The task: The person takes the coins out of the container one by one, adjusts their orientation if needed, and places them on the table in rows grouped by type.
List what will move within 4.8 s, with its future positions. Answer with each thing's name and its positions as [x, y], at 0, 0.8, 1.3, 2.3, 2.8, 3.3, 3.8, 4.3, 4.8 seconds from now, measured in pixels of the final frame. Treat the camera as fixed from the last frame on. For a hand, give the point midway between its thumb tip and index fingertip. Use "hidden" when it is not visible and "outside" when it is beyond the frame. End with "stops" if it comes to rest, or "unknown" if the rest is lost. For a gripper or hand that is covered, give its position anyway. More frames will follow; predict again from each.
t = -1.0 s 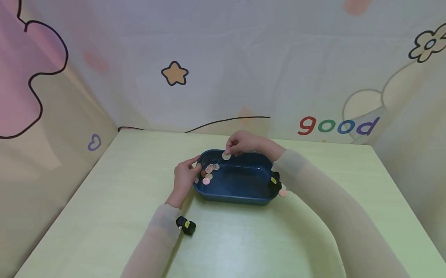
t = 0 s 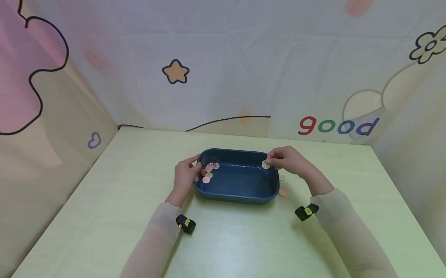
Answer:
gold coin: [266, 164] [290, 170] [295, 175] stops
right hand: [266, 162] [287, 165] [292, 171] [295, 173] [295, 174] [295, 174] [294, 173] [296, 164] [291, 145]

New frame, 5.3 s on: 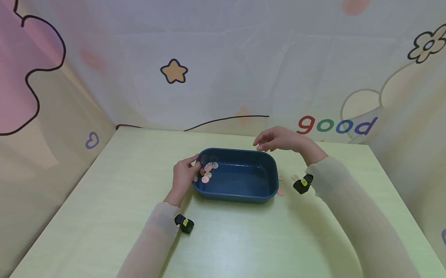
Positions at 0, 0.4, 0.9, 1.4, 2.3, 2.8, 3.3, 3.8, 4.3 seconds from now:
copper coin: [202, 172] [202, 172] [202, 172] [202, 172] [204, 175] [207, 177] [208, 168] [220, 160] [248, 165]
right hand: [256, 147] [237, 151] [218, 161] [208, 166] [209, 173] [211, 171] [211, 163] [223, 155] [250, 160]

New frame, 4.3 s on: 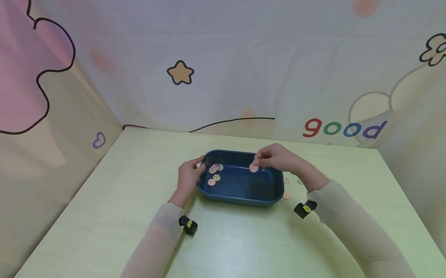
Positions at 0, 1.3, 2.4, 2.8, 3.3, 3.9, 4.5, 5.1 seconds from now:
copper coin: [254, 168] [300, 191] [305, 196] stops
right hand: [255, 163] [298, 186] [304, 189] [303, 190] [303, 191] [303, 190] [305, 175] [286, 159]

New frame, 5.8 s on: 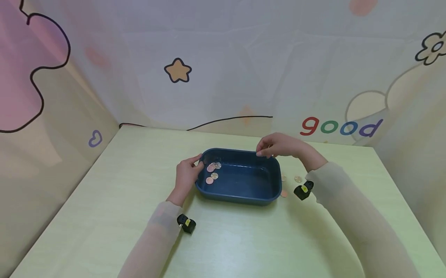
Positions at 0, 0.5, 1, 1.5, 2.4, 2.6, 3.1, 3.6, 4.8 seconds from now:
gold coin: [214, 176] [214, 176] [214, 176] [214, 176] [214, 175] [216, 178] [217, 168] [227, 161] [272, 167]
right hand: [257, 154] [236, 160] [224, 165] [219, 169] [217, 173] [218, 173] [220, 163] [230, 158] [272, 164]

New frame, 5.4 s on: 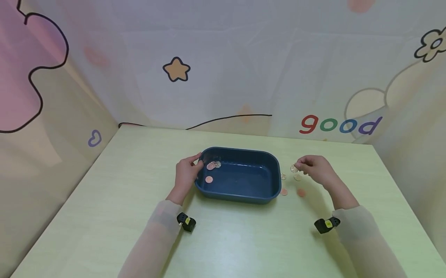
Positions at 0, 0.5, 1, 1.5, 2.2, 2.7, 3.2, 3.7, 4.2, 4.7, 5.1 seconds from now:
gold coin: [294, 168] [308, 173] [314, 176] stops
right hand: [293, 164] [306, 168] [311, 170] [313, 173] [313, 174] [315, 174] [315, 175] [315, 168] [304, 145] [273, 141] [252, 146]

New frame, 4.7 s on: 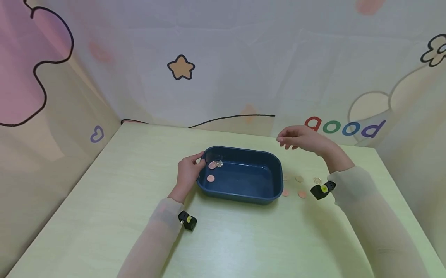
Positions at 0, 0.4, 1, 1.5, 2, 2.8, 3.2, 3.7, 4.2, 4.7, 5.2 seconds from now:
copper coin: [210, 178] [210, 178] [210, 178] [210, 178] [210, 178] [210, 178] [211, 178] [215, 179] [220, 167] [235, 166] [255, 170]
right hand: [276, 141] [255, 147] [235, 156] [222, 163] [217, 169] [214, 174] [213, 175] [216, 172] [221, 162] [236, 161] [256, 164]

